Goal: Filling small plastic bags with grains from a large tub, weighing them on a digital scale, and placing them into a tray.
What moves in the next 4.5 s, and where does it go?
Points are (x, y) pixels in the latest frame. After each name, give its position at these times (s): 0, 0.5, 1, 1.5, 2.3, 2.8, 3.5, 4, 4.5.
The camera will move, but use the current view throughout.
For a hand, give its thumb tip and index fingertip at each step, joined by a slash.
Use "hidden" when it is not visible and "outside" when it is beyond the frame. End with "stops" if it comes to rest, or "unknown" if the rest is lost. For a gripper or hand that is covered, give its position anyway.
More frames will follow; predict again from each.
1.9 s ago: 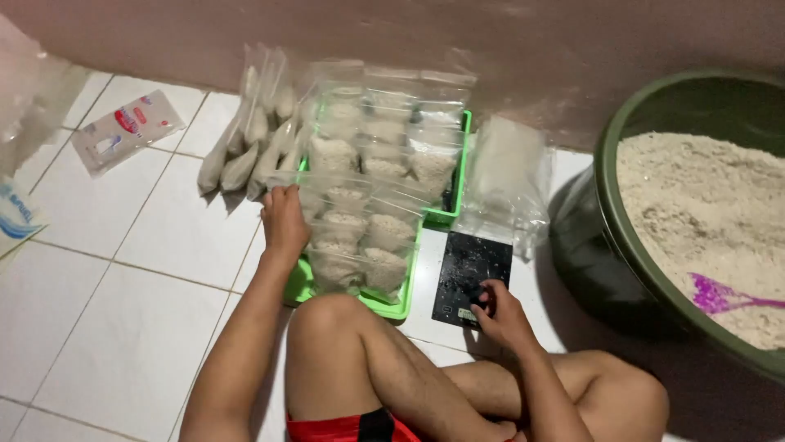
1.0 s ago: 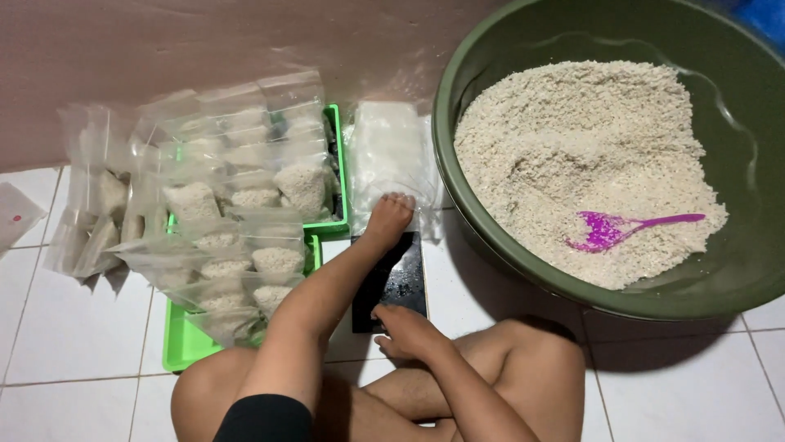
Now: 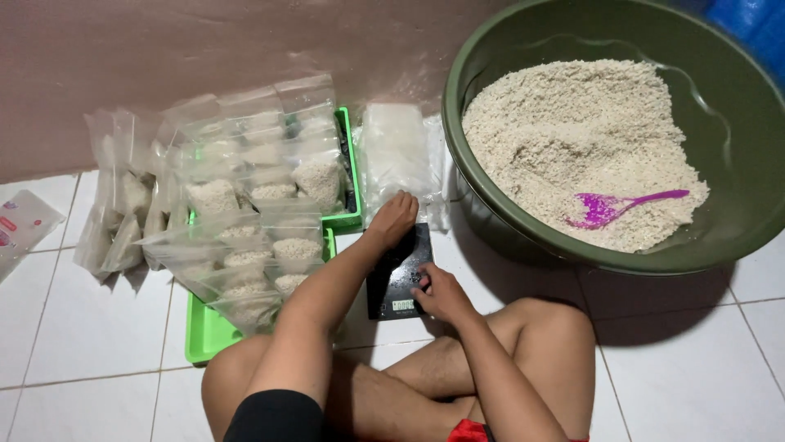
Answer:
small clear zip bag: hidden (405, 216) (411, 267) (413, 272) (415, 276) (413, 288) (387, 287) (364, 275) (538, 93)
left hand: (408, 213)/(412, 199) (404, 230)/(404, 229) (401, 299)/(396, 288) (407, 285)/(402, 278) (407, 292)/(409, 291) (410, 305)/(395, 291) (406, 312)/(367, 251) (388, 282)/(360, 260) (578, 113)/(531, 44)
right hand: (416, 293)/(421, 272) (419, 286)/(432, 266) (415, 286)/(432, 257) (435, 297)/(442, 263) (435, 292)/(442, 262) (440, 277)/(437, 251) (425, 269)/(422, 245) (462, 258)/(471, 233) (638, 220)/(634, 205)

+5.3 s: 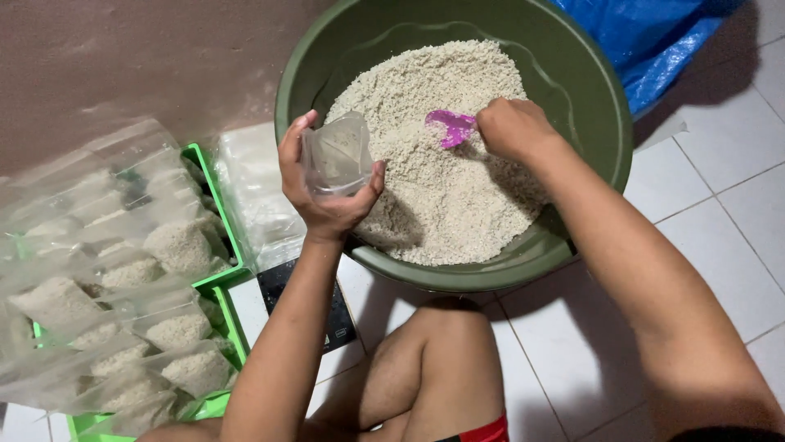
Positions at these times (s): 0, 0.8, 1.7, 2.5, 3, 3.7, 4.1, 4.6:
small clear zip bag: (336, 156) (355, 154) (420, 152) (415, 159) (413, 161) (403, 164) stops
purple plastic scoop: (461, 125) (432, 155) (492, 119) (416, 143) (415, 165) (488, 187) (473, 188) (473, 191)
left hand: (384, 161)/(306, 122) (395, 173)/(322, 116) (445, 188)/(407, 109) (443, 187)/(393, 102) (442, 190)/(399, 107) (424, 201)/(376, 114) (424, 199)/(374, 111) (426, 201)/(382, 119)
right hand: (488, 135)/(492, 139) (436, 155)/(439, 161) (535, 113)/(540, 129) (461, 142)/(459, 140) (446, 132)/(438, 145) (506, 183)/(508, 182) (484, 183)/(486, 188) (478, 185)/(483, 190)

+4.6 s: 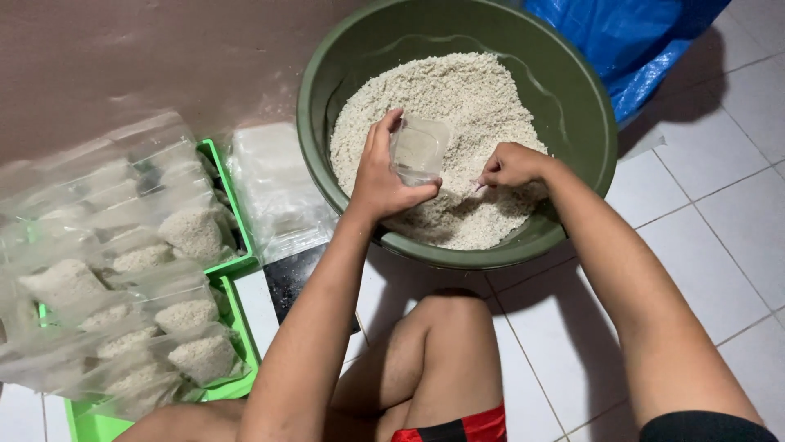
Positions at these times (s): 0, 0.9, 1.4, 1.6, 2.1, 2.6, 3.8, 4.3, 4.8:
purple plastic scoop: (476, 188) (477, 138) (429, 151) (435, 164) (470, 96) (443, 163) (466, 135) (472, 119) (456, 134)
left hand: (438, 188)/(400, 111) (441, 184)/(414, 116) (443, 181)/(416, 119) (445, 180)/(416, 118) (427, 163)/(391, 118) (432, 181)/(400, 116) (439, 182)/(395, 112) (439, 179)/(383, 101) (442, 178)/(386, 101)
right hand: (480, 183)/(484, 188) (509, 131)/(515, 143) (434, 181)/(451, 126) (438, 145)/(441, 126) (521, 93)/(542, 86) (459, 163)/(465, 164) (494, 134)/(494, 147) (509, 115)/(513, 129) (489, 121)/(495, 126)

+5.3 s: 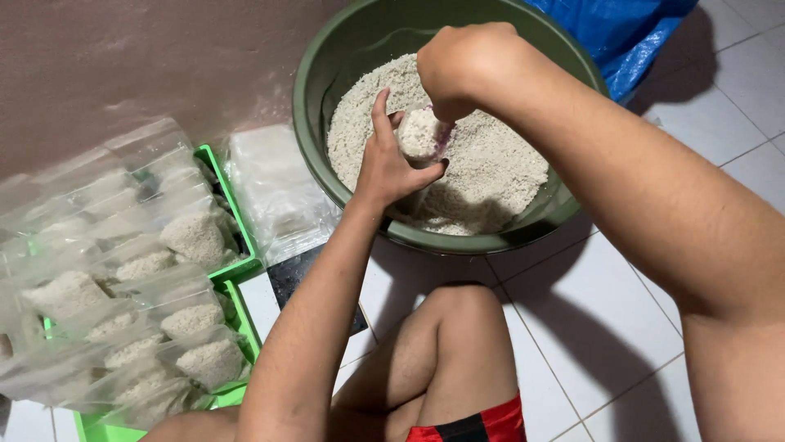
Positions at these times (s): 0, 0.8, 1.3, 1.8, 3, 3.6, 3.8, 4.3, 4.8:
small clear zip bag: (421, 142) (417, 140) (419, 151) (426, 156) (451, 155) (268, 277) (290, 300) (292, 306) (296, 310)
purple plastic scoop: (435, 130) (470, 108) (479, 197) (493, 197) stops
left hand: (440, 163)/(390, 87) (442, 164)/(388, 90) (391, 123)/(409, 100) (402, 126)/(400, 103) (418, 123)/(420, 114) (223, 265)/(218, 264) (260, 298)/(257, 293) (274, 305)/(269, 298) (272, 307)/(270, 307)
right hand: (447, 117)/(460, 97) (502, 88)/(528, 95) (492, 198)/(503, 186) (459, 154)/(456, 149) (503, 137)/(500, 137) (317, 236)/(310, 245) (326, 274)/(316, 281) (304, 315)/(292, 303) (317, 297)/(311, 268)

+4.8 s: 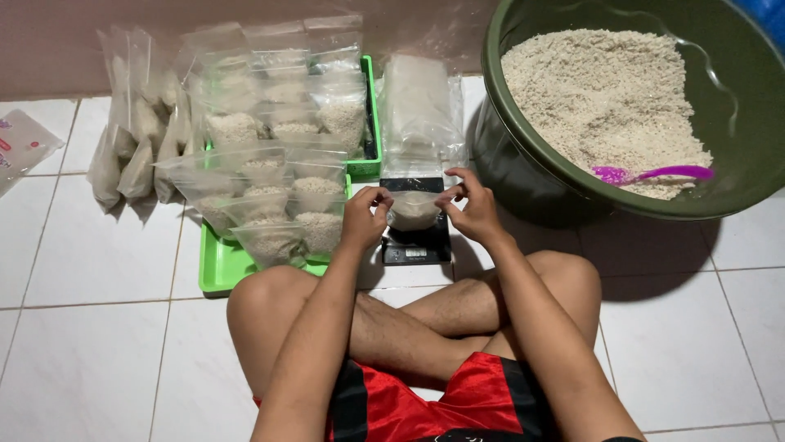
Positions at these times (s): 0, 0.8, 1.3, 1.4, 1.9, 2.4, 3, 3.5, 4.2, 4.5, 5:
left hand: (390, 200)/(390, 199) (399, 203)/(399, 199) (400, 202)/(398, 187) (402, 204)/(397, 180) (402, 204)/(388, 182) (408, 210)/(394, 184) (406, 212)/(398, 175) (411, 213)/(401, 181) (399, 209)/(388, 172) (402, 211)/(390, 167) (408, 211)/(401, 176)
right hand: (437, 202)/(446, 173) (432, 207)/(428, 178) (424, 206)/(422, 179) (424, 206)/(421, 180) (421, 207)/(417, 176) (421, 209)/(415, 182) (420, 210)/(411, 187) (433, 206)/(425, 184) (443, 213)/(438, 189) (437, 211)/(430, 186) (425, 214)/(416, 185)

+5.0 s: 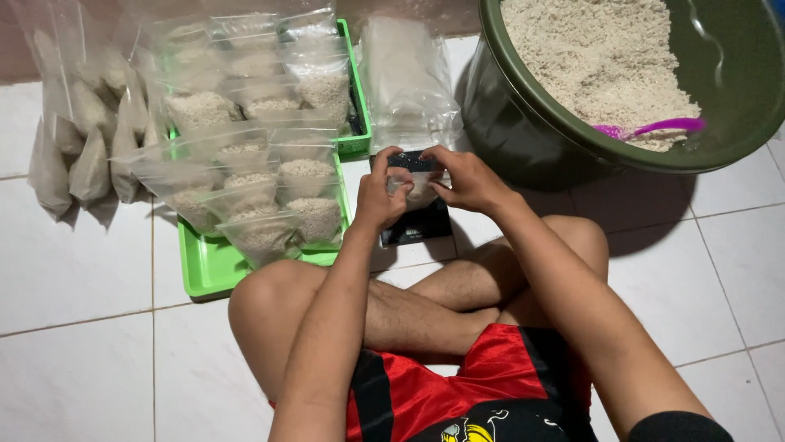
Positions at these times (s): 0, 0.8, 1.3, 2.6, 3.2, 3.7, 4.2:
small clear zip bag: (418, 188) (414, 192) (418, 189) (371, 159) (118, 239) (214, 226) (214, 224)
left hand: (413, 187)/(403, 150) (411, 190)/(400, 144) (401, 187)/(391, 155) (379, 199)/(319, 164) (161, 235)/(60, 268) (223, 261)/(175, 241) (241, 240)/(203, 246)
right hand: (432, 188)/(421, 158) (428, 186)/(424, 160) (447, 183)/(447, 160) (397, 168)/(396, 158) (417, 211)/(417, 202) (412, 217)/(412, 209) (405, 219)/(405, 212)

